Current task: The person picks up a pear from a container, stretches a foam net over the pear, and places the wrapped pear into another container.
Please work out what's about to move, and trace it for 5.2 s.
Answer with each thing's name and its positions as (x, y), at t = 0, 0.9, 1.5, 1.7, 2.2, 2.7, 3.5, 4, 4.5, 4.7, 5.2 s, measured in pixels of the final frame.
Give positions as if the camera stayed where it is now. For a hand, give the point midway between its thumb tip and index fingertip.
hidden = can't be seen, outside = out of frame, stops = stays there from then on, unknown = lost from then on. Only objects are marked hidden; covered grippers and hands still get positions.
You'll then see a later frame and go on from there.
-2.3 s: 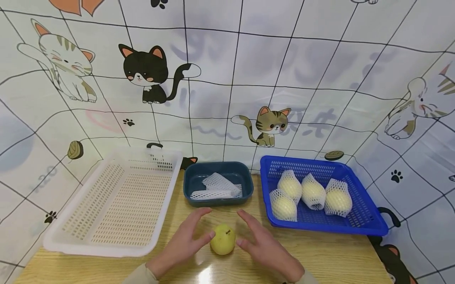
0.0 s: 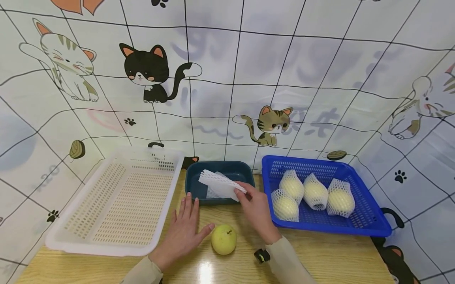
white foam net sleeve: (221, 185) (231, 203) (221, 195) (222, 196) (222, 196) (223, 200) (231, 221) (234, 225) (229, 219) stops
right hand: (237, 187) (248, 200) (250, 193) (247, 191) (241, 190) (242, 190) (236, 197) (230, 200) (237, 199) stops

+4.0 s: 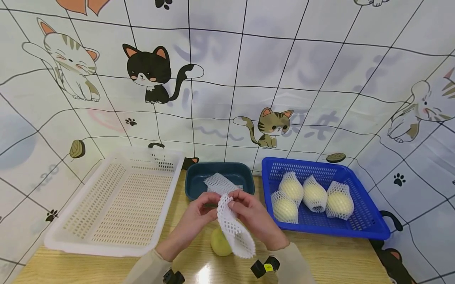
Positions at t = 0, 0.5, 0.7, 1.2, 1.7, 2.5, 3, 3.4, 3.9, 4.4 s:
white foam net sleeve: (234, 226) (229, 220) (228, 217) (228, 216) (229, 225) (226, 237) (225, 240) stops
left hand: (225, 205) (212, 196) (213, 194) (221, 201) (218, 211) (214, 222) (211, 224) (213, 231) (213, 238) (213, 240)
right hand: (230, 201) (237, 200) (237, 201) (237, 198) (241, 210) (237, 223) (236, 224) (238, 226) (240, 232) (240, 234)

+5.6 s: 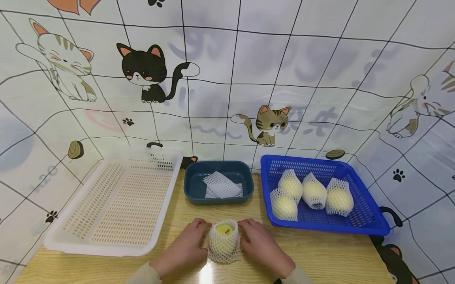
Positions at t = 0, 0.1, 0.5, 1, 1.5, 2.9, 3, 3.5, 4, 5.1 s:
yellow-green pear: (224, 237) (224, 237) (223, 237) (223, 237) (225, 231) (219, 218) (220, 218) (230, 222) (238, 222) (302, 199)
white foam net sleeve: (224, 242) (224, 242) (223, 241) (223, 240) (225, 232) (219, 219) (220, 219) (230, 223) (238, 223) (302, 200)
left hand: (211, 238) (212, 237) (222, 235) (224, 237) (223, 226) (217, 212) (218, 213) (221, 211) (218, 210) (261, 228)
right hand: (242, 232) (242, 234) (234, 238) (231, 240) (234, 229) (236, 238) (239, 229) (243, 209) (241, 214) (310, 192)

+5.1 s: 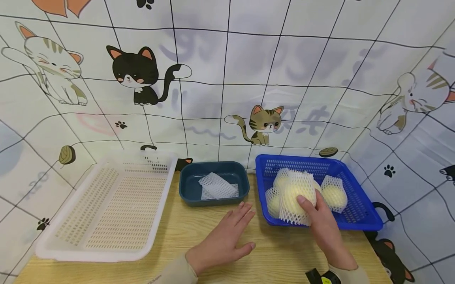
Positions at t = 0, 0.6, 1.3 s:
yellow-green pear: (296, 197) (313, 193) (304, 205)
white foam net sleeve: (296, 198) (313, 194) (304, 205)
right hand: (304, 190) (319, 187) (309, 200)

